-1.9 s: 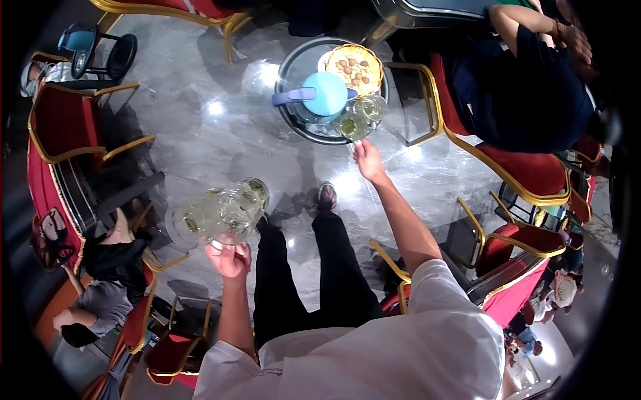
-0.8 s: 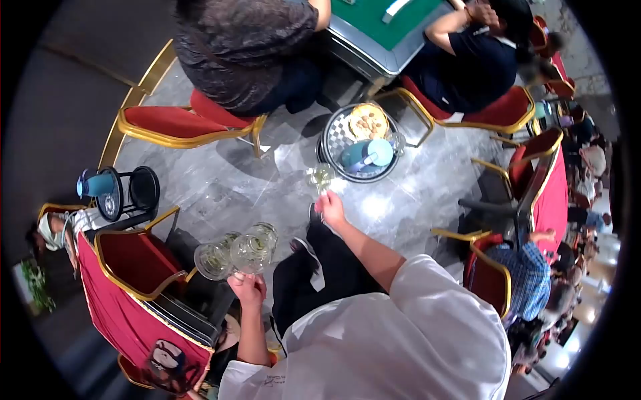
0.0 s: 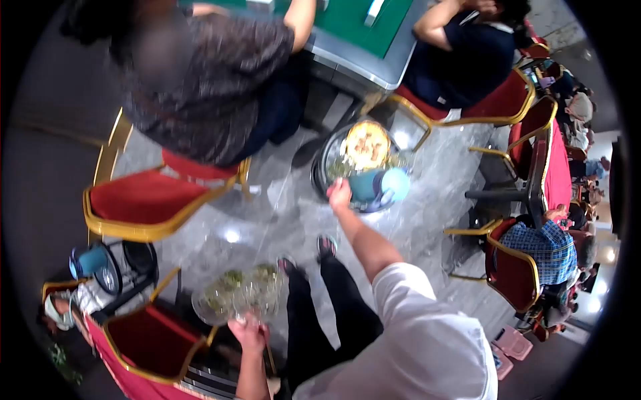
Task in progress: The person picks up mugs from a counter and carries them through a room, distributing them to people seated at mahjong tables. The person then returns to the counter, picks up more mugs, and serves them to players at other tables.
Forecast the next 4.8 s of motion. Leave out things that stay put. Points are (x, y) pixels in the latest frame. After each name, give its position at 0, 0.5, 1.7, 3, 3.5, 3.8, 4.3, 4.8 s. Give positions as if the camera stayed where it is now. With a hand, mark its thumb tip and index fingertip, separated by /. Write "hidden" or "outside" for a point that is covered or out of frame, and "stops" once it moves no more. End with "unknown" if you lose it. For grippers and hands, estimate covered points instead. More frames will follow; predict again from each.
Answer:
glass mug of green tea: (337, 168) (347, 171) (449, 249) hidden hidden hidden hidden hidden
glass mug of green tea: (218, 298) (229, 301) (286, 372) (579, 130) (568, 90) (558, 62) (532, 18) outside
glass mug of green tea: (258, 290) (271, 295) (359, 366) (583, 150) (573, 106) (565, 75) (541, 28) outside
left hand: (253, 315)/(242, 305) (266, 321)/(253, 305) (333, 389)/outside (580, 149)/(580, 153) (572, 105)/(572, 110) (563, 76)/(564, 81) (540, 30)/(541, 35) outside
right hand: (339, 178)/(335, 183) (333, 190)/(344, 185) (399, 306)/(392, 306) (571, 181)/(571, 179) (580, 115)/(581, 102) (569, 83)/(567, 70) (548, 41)/(543, 31) (517, 3)/outside

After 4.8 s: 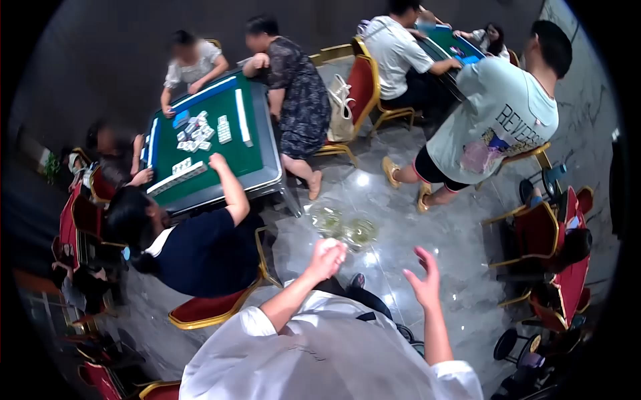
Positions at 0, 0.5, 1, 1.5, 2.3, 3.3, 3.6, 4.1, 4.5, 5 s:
glass mug of green tea: (327, 218) (288, 154) (258, 122) (253, 103) (256, 103) (247, 98) (238, 101) (228, 106) (234, 112) (243, 113)
glass mug of green tea: (359, 232) (313, 128) (269, 91) (259, 79) (262, 84) (258, 78) (253, 72) (236, 63) (232, 64) (247, 63)
left hand: (342, 245)/(344, 254) (311, 165)/(317, 175) (280, 124)/(285, 131) (271, 103)/(275, 108) (273, 106)/(276, 112) (255, 99)/(264, 104) (243, 104)/(251, 110) (230, 113)/(238, 120) (235, 120)/(241, 128) (245, 120)/(251, 129)
right hand: (406, 273)/(419, 250) (343, 155)/(339, 130) (301, 92)/(292, 87) (285, 71)/(278, 70) (285, 98)/(283, 89) (269, 96)/(271, 85) (265, 90)/(265, 77) (250, 82)/(248, 68) (247, 82)/(244, 69) (257, 75)/(258, 61)

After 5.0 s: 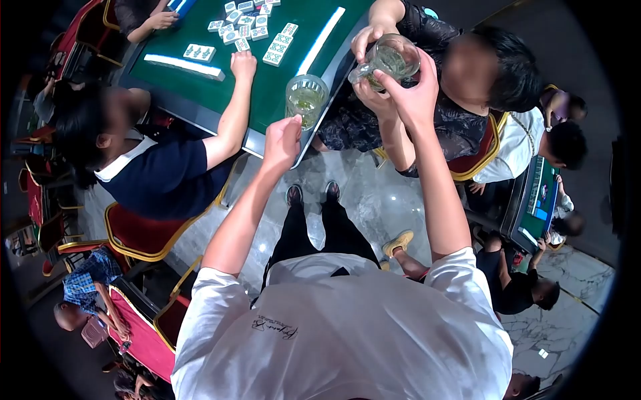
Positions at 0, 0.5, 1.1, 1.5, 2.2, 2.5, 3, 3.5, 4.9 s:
glass mug of green tea: (306, 100) (319, 87) (336, 90) (353, 100) (365, 96) (369, 105) (390, 121) (394, 121) hidden
glass mug of green tea: (390, 62) outside outside outside hidden hidden hidden hidden hidden
left hand: (297, 116)/(294, 138) (310, 103)/(306, 124) (324, 102)/(315, 121) (334, 111)/(322, 129) (345, 95)/(328, 105) (348, 103)/(331, 112) (369, 119)/(370, 114) (377, 120)/(380, 108) (290, 386)/(287, 383)
right hand: (382, 72)/(408, 48) (391, 61)/(419, 49) (362, 125)/(376, 95) (355, 123)/(359, 82) (350, 223)/(353, 207) (397, 154)/(412, 126) (438, 135)/(435, 128) (420, 193)/(417, 187) (270, 390)/(273, 389)

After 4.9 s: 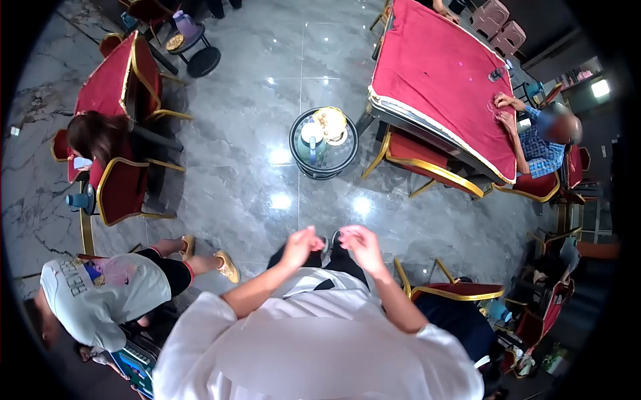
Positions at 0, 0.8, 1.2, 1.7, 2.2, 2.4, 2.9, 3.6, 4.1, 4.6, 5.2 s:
left hand: (311, 228)/(319, 240) (220, 25)/(223, 28) (236, 4)/(239, 6) outside outside outside outside outside outside outside outside
right hand: (348, 235)/(343, 232) (262, 49)/(260, 61) outside outside outside outside outside outside outside outside outside

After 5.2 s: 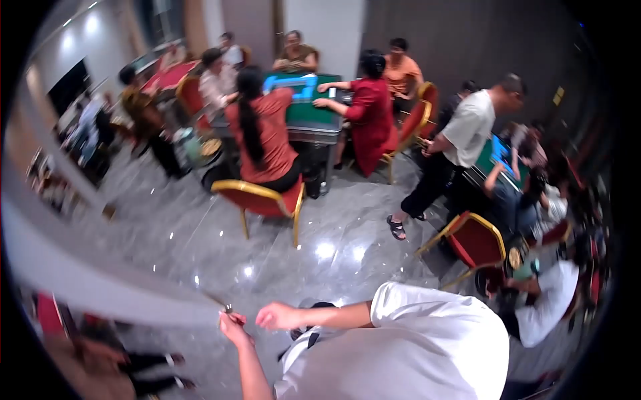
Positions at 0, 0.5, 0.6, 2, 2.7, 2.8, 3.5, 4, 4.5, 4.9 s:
left hand: (221, 311)/(231, 315) (159, 259)/(161, 261) (155, 263)/(158, 264) (90, 166)/(91, 167) (86, 149)/(87, 150) (86, 149)/(87, 149) (110, 112)/(110, 113) (116, 102)/(116, 102) (118, 89)/(118, 89) (115, 90)/(116, 91)
right hand: (265, 327)/(259, 323) (161, 191)/(168, 201) (145, 187)/(152, 196) (97, 135)/(98, 136) (103, 119)/(103, 120) (104, 117)/(103, 118) (117, 107)/(117, 107) (124, 86)/(124, 87) (131, 90)/(131, 91) (124, 83)/(124, 83)

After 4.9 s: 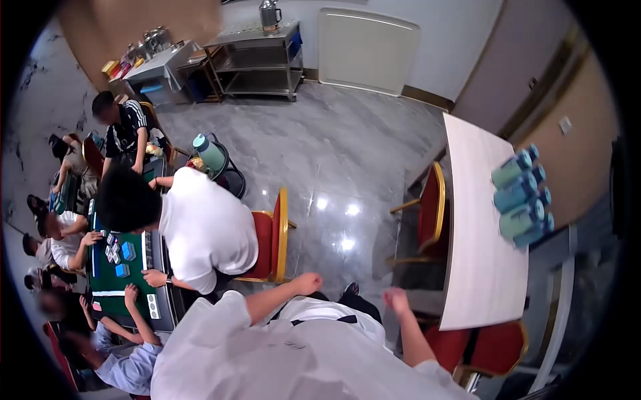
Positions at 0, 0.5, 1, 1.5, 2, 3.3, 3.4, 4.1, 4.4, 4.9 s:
left hand: (319, 283)/(318, 284) (323, 171)/(323, 174) (271, 111)/(274, 112) (224, 80)/(226, 81) (243, 27)/(242, 29) stops
right hand: (388, 291)/(385, 296) (378, 164)/(377, 168) (351, 123)/(353, 126) (255, 43)/(256, 43) (251, 28)/(255, 27) (253, 24)/(256, 24) (256, 24)/(260, 23) (256, 24)/(263, 22) (257, 24)/(261, 24) (255, 27)/(257, 26)

